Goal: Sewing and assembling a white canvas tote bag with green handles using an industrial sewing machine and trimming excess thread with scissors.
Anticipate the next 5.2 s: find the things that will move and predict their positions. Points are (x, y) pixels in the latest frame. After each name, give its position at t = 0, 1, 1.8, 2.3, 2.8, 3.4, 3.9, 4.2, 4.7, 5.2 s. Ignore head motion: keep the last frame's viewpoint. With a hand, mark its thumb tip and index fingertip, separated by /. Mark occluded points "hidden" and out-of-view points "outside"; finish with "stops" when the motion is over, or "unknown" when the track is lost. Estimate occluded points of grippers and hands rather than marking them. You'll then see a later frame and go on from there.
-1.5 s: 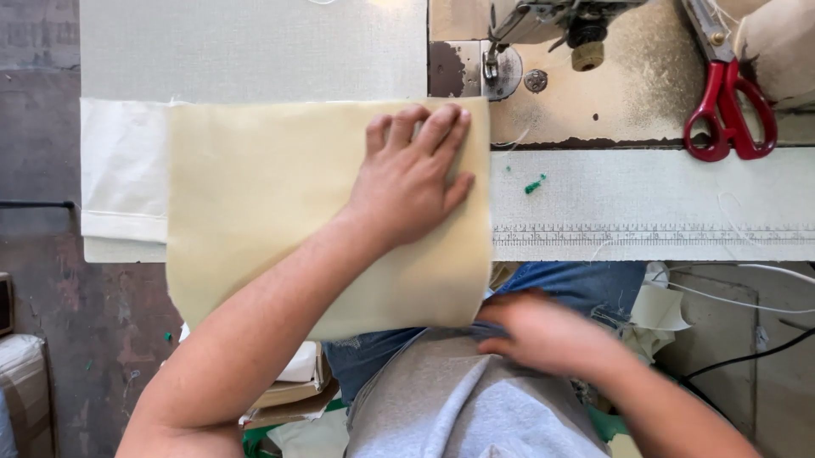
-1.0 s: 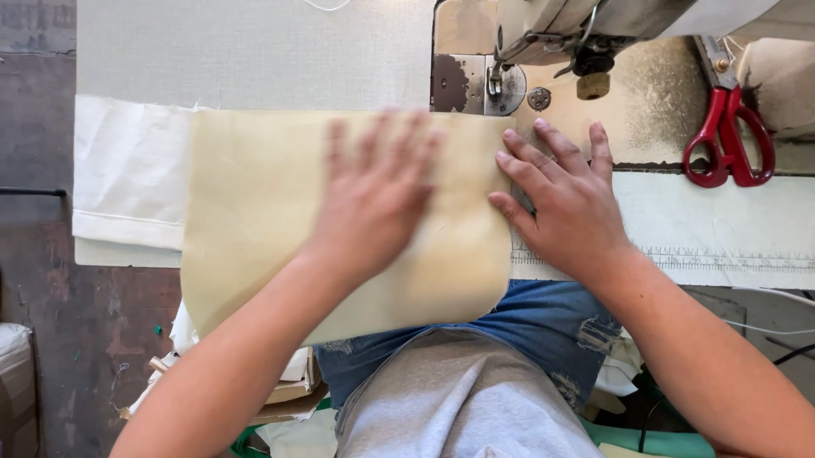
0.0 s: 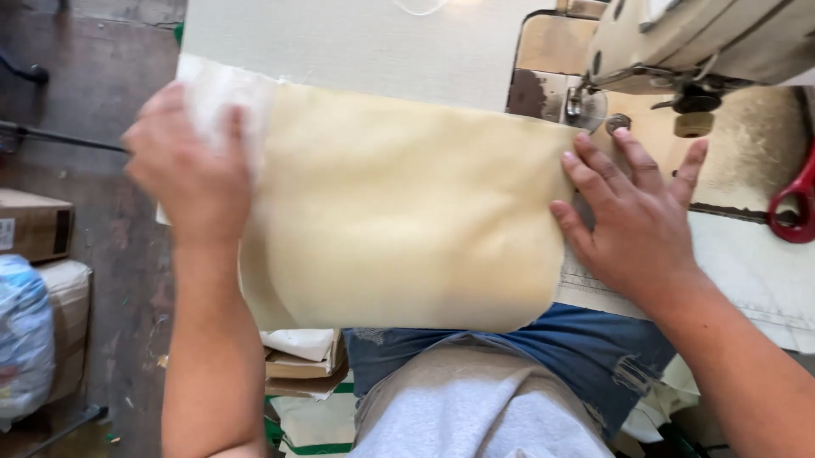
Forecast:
canvas tote bag panel with yellow lining and green handles: (388, 204) (437, 222) (420, 215) (417, 218) (414, 218) (411, 215) (401, 218) stops
left hand: (236, 108)/(180, 89) (392, 218)/(397, 189) (349, 150)/(304, 81) (328, 148)/(287, 92) (332, 149)/(292, 92) (344, 156)/(326, 89) (486, 193)/(482, 117) (509, 193)/(522, 141) (537, 203)/(563, 158) (552, 156)/(563, 117)
right hand: (555, 205)/(564, 157) (569, 216)/(574, 156) (566, 215)/(571, 166) (572, 220)/(578, 160) (568, 214)/(569, 151) (564, 217)/(556, 182) (555, 217)/(616, 127) (559, 212)/(543, 170) (564, 214)/(597, 161) (563, 215)/(578, 153)

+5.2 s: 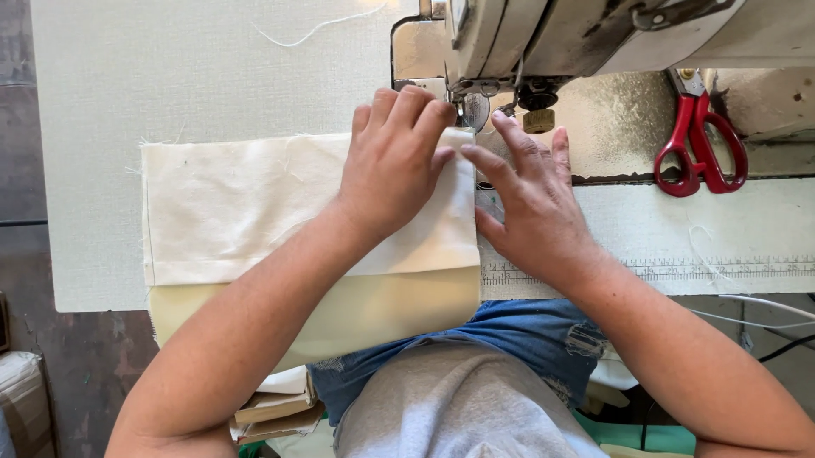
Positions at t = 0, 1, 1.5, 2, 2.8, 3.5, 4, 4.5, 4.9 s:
canvas tote bag panel with yellow lining and green handles: (312, 248) (304, 232) (309, 233) (305, 236) (299, 237) (300, 238) (304, 233) (299, 225) (302, 225)
left hand: (448, 154)/(443, 116) (444, 181)/(448, 137) (449, 176)/(453, 129) (451, 179)/(453, 128) (445, 187)/(447, 139) (455, 195)/(450, 140) (456, 193)/(452, 136) (463, 181)/(449, 136) (448, 223)/(439, 210)
right hand: (472, 209)/(466, 148) (552, 179)/(571, 132) outside (809, 315)/(805, 305) (653, 320)/(646, 314) (484, 109)/(489, 113) (558, 95)/(583, 84) (750, 162)/(753, 146) (518, 270)/(504, 249)

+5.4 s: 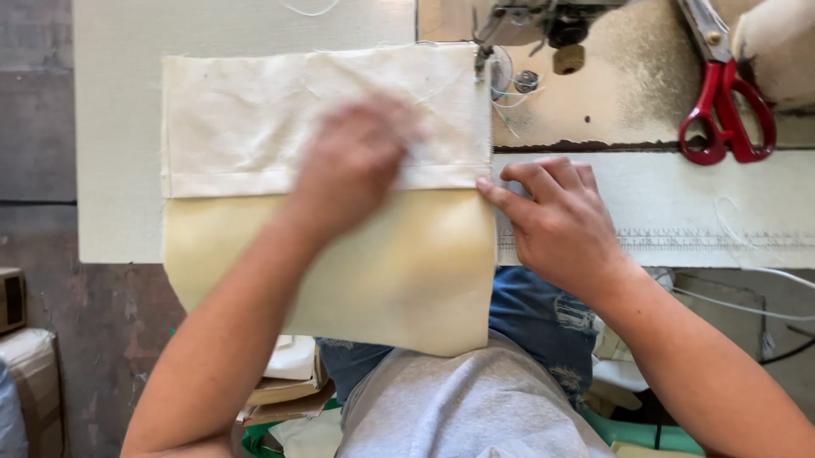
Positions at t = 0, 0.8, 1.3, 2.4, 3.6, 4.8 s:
canvas tote bag panel with yellow lining and green handles: (329, 193) (337, 184) (347, 180) (334, 176) (322, 142) (319, 86)
left hand: (382, 142)/(391, 133) (265, 104)/(277, 114) (204, 99)/(130, 23) (462, 185)/(470, 171) (463, 182)/(472, 144) (496, 92)/(471, 30)
right hand: (509, 202)/(480, 183) (502, 198)/(480, 182) (504, 195)/(479, 181) (500, 221)/(498, 201) (471, 210)/(479, 176) unknown

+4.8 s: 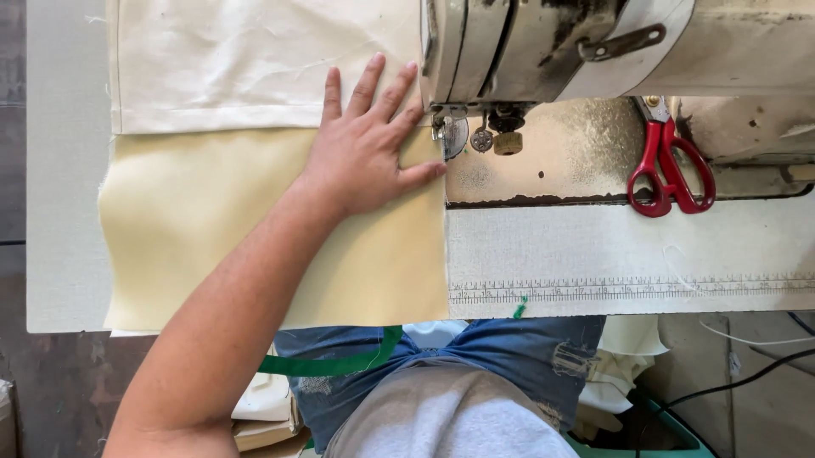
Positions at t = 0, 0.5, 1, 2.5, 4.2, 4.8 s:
canvas tote bag panel with yellow lining and green handles: (274, 159) (253, 150) (174, 226) (111, 309) hidden (185, 345)
red-handled scissors: (661, 132) (661, 132) (661, 132) (383, 280) (594, 212) (653, 154)
left hand: (448, 164)/(425, 100) (428, 150)/(398, 70) (331, 185)/(303, 117) (274, 295)/(224, 225) unknown

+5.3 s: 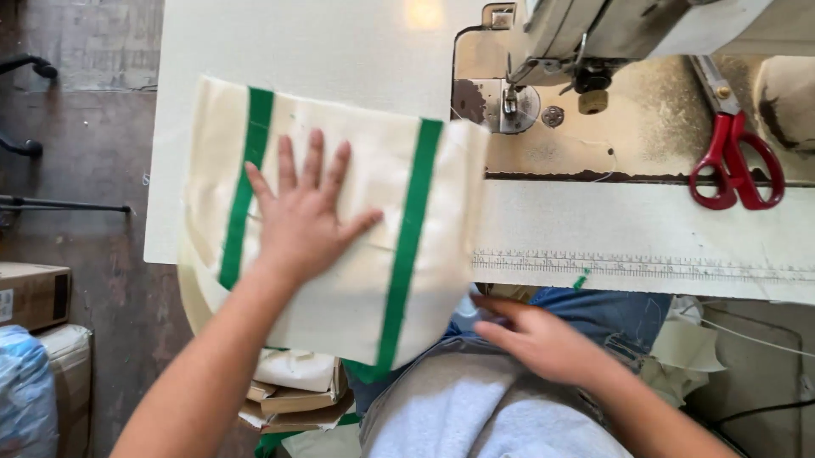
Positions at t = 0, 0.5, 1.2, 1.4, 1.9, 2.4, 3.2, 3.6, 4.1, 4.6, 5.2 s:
canvas tote bag panel with yellow lining and green handles: (334, 229) (412, 266) (408, 226) (410, 227) (411, 242) (402, 239) (415, 231) (427, 215) (432, 209) (435, 230) (438, 235)
left hand: (382, 211)/(346, 138) (426, 224)/(376, 154) (525, 229)/(522, 160) (531, 235)/(531, 160) (410, 195)/(381, 135) (347, 182)/(312, 133) (509, 213)/(509, 143) (522, 199)/(515, 126) (522, 185)/(515, 112) (521, 193)/(516, 132) (526, 206)/(520, 134)
right hand: (483, 331)/(472, 317) (566, 314)/(564, 302) (547, 197)/(538, 139) (549, 200)/(543, 143) (497, 201)/(509, 142) (505, 204)/(504, 146) (510, 200)/(515, 140) (522, 184)/(526, 121) (522, 168)/(526, 106) (521, 166)/(526, 106) (523, 150)/(529, 88)

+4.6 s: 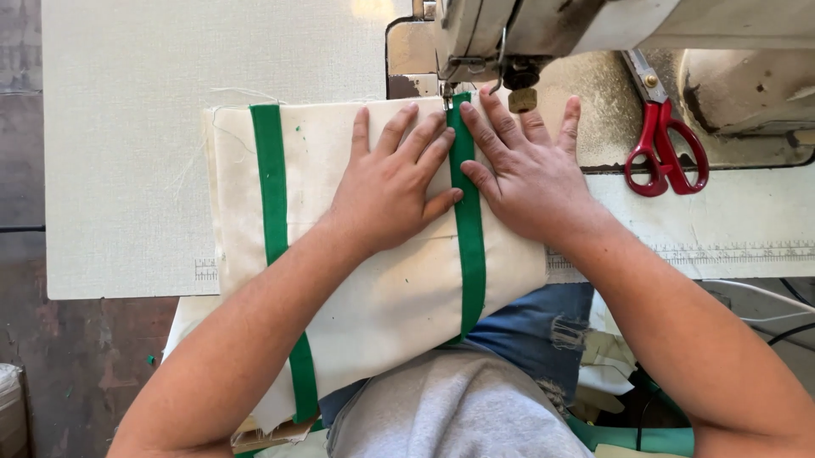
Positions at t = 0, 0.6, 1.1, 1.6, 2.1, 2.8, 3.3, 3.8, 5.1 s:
canvas tote bag panel with yellow lining and green handles: (369, 242) (373, 247) (376, 244) (375, 241) (373, 244) (373, 244) (380, 225) (369, 233) (369, 234)
metal ruler: hidden hidden (247, 101) (247, 101) (247, 54) (338, 311) (682, 244) outside outside
left hand: (462, 191)/(452, 128) (467, 205)/(457, 129) (467, 202)/(458, 126) (465, 202)/(457, 125) (361, 106)/(324, 54) (449, 304)/(454, 308) (268, 150)/(225, 92) (283, 157)/(232, 99) (461, 214)/(457, 152)
right hand: (460, 164)/(460, 99) (460, 146)/(462, 81) (800, 137)/(793, 190) (774, 151)/(784, 134) (712, 174)/(728, 145) (553, 336)/(532, 266) unknown

